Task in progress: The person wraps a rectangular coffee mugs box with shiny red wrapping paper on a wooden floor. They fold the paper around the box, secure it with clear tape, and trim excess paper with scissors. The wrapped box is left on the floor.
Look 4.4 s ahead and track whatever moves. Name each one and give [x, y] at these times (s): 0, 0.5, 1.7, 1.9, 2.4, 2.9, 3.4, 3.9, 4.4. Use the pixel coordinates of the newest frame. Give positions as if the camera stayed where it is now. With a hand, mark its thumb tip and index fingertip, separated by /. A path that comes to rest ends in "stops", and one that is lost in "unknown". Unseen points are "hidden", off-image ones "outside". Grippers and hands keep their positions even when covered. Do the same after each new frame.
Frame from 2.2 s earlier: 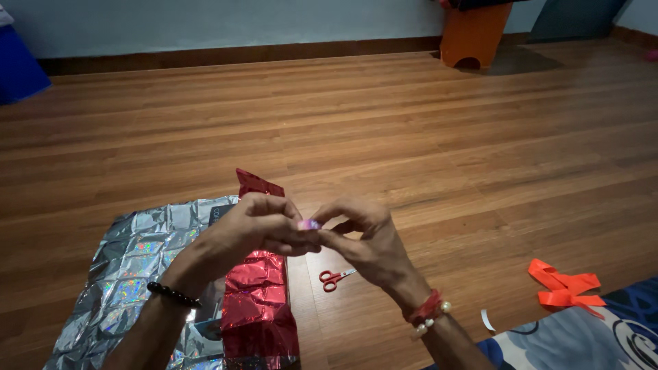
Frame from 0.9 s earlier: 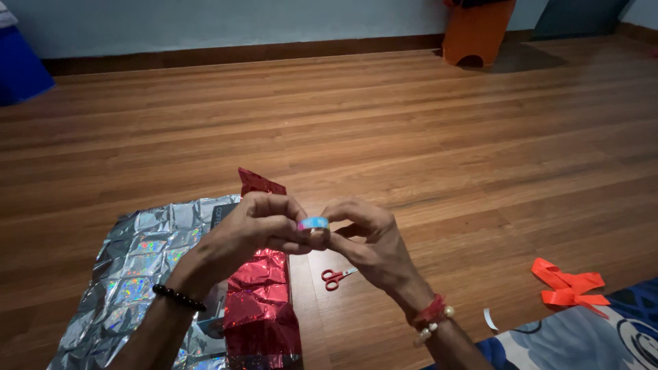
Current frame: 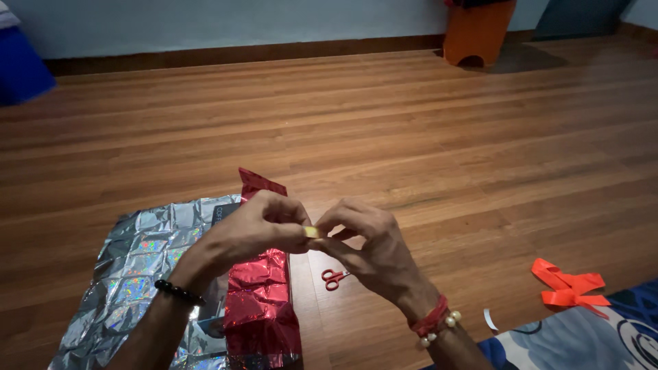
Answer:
small roll of tape: [313, 233] [316, 232] [318, 235] [320, 239] [327, 242] [330, 211] [326, 208] [325, 215] [316, 211]
left hand: [310, 234]/[306, 240] [308, 225]/[311, 238] [310, 238]/[312, 241] [312, 242]/[312, 241] [319, 245]/[319, 239] [326, 237]/[321, 206] [324, 210]/[325, 200] [310, 205]/[306, 207] [298, 186]/[297, 192]
right hand: [315, 244]/[320, 234] [319, 242]/[320, 232] [325, 241]/[323, 239] [327, 244]/[323, 244] [335, 243]/[326, 243] [333, 223]/[332, 209] [328, 224]/[328, 210] [321, 232]/[322, 216] [316, 222]/[319, 221]

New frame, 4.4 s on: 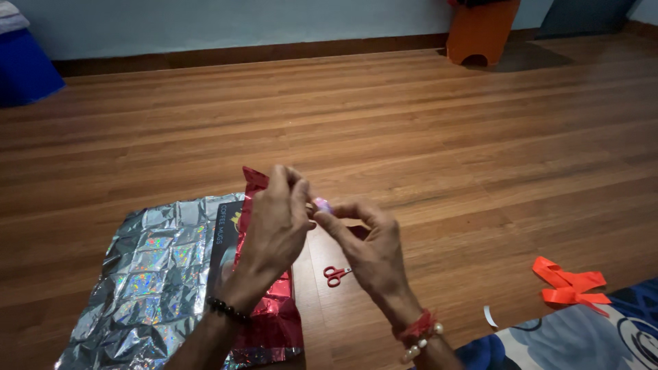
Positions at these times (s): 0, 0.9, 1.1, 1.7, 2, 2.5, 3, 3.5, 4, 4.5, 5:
small roll of tape: [321, 207] [299, 228] [292, 229] [288, 237] [287, 239] [304, 242] [309, 257] [311, 256] [312, 256] [305, 254] [305, 245]
red-handled scissors: [337, 274] [337, 274] [339, 271] [343, 264] [347, 277] [356, 265] [357, 268] [357, 269] [357, 270] [359, 270] [359, 304]
left hand: [303, 182]/[302, 188] [291, 192]/[287, 196] [285, 189]/[282, 193] [284, 200]/[285, 203] [289, 198]/[289, 203] [318, 206]/[314, 208] [332, 221]/[329, 224] [334, 220]/[332, 225] [342, 219]/[339, 222] [328, 217]/[327, 220] [311, 200]/[310, 200]
right hand: [321, 217]/[324, 217] [295, 249]/[297, 242] [332, 253]/[330, 243] [341, 272]/[351, 275] [349, 289]/[358, 292] [360, 277]/[359, 284] [365, 284]/[368, 289] [369, 286]/[370, 292] [367, 285]/[373, 292] [368, 288]/[371, 294] [362, 315]/[376, 301]

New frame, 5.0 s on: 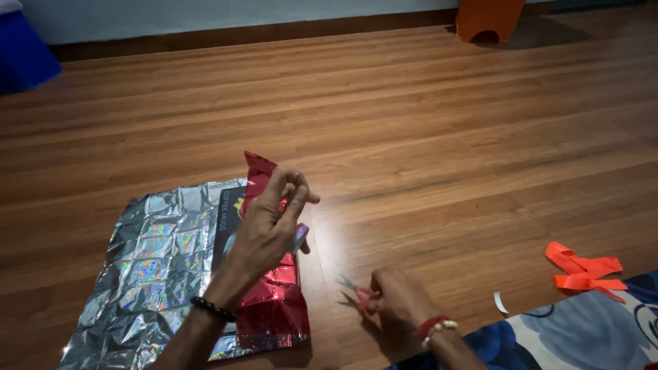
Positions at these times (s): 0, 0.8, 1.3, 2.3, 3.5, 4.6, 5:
small roll of tape: [299, 237] [315, 234] [314, 234] [316, 226] hidden hidden [349, 270]
piece of clear tape: hidden hidden hidden hidden [286, 208] [240, 217] [226, 225]
left hand: [305, 189]/[304, 189] [314, 189]/[310, 186] [312, 187]/[309, 182] [314, 185]/[309, 178] [278, 207]/[272, 210] [230, 213]/[231, 220] [213, 229]/[218, 234]
right hand: [362, 305]/[376, 290] [324, 238]/[318, 216] [323, 235]/[318, 217] [318, 238]/[317, 222] [314, 219]/[306, 220] [249, 221]/[248, 222] [240, 221]/[234, 226]

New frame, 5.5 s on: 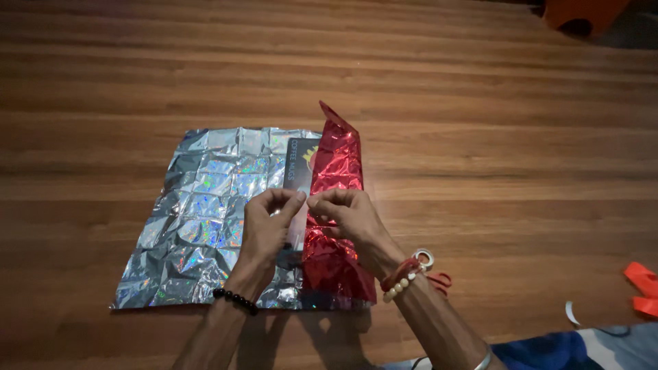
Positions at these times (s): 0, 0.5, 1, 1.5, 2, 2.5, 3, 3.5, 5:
piece of clear tape: [306, 198] [310, 213] [308, 222] stops
left hand: [301, 196]/[300, 203] [302, 206]/[300, 213] [302, 215]/[294, 219] [303, 217]/[267, 206] [300, 222]/[266, 208] [298, 223]/[264, 209] [299, 224]/[268, 211] [311, 223]/[267, 209] [305, 237]/[270, 228]
right hand: [316, 203]/[313, 208] [323, 234]/[320, 225] [320, 237]/[316, 228] [318, 234]/[314, 225] [322, 234]/[314, 227] [318, 220]/[319, 213] [309, 223]/[320, 218] stops

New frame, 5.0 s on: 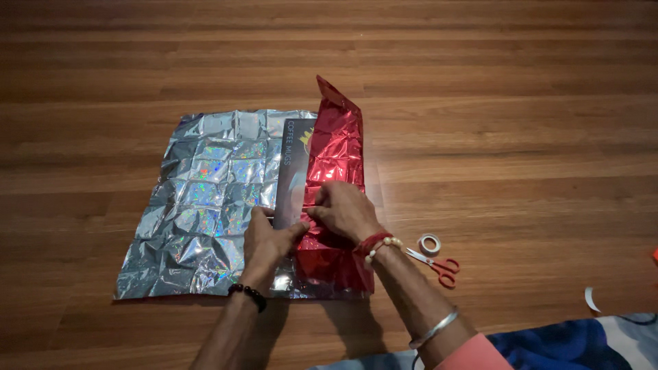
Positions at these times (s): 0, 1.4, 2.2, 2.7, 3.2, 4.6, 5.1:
small roll of tape: [430, 245] [430, 245] [430, 245] [430, 245] [430, 245] [412, 226] [420, 183]
left hand: [307, 226]/[270, 217] [310, 227]/[278, 218] [306, 226]/[276, 217] [306, 226]/[271, 214] [305, 220]/[263, 202] [377, 207]/[364, 175] [422, 200]/[399, 152]
right hand: [310, 211]/[322, 203] [299, 215]/[328, 208] [319, 196]/[329, 198] [329, 232]/[329, 209] [362, 212]/[361, 198] [419, 240]/[420, 235] [442, 205]/[428, 199]

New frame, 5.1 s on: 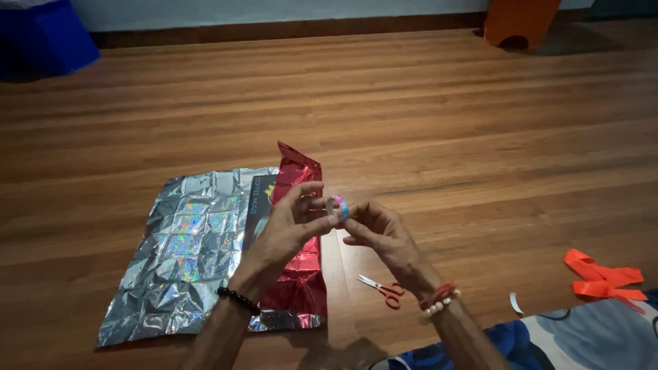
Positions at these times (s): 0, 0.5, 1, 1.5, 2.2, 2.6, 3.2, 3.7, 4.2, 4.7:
small roll of tape: [337, 209] [347, 198] [353, 195] [342, 191] [338, 197] [330, 202] [329, 199] [328, 197] [324, 201] [329, 210]
left hand: [334, 219]/[324, 188] [336, 204]/[317, 162] [342, 198]/[345, 190] [346, 196]/[335, 183] [322, 195]/[320, 191] [318, 198]/[307, 197] [309, 196]/[310, 187] [313, 195]/[315, 193] [309, 191]/[305, 195] [310, 193]/[303, 194]
right hand: [353, 223]/[346, 219] [357, 214]/[345, 202] [362, 211]/[354, 198] [346, 207]/[343, 194] [342, 206]/[341, 196] [331, 213]/[330, 199] [332, 209]/[334, 198] [329, 209]/[332, 202] [323, 211]/[330, 210] [329, 215]/[338, 223]

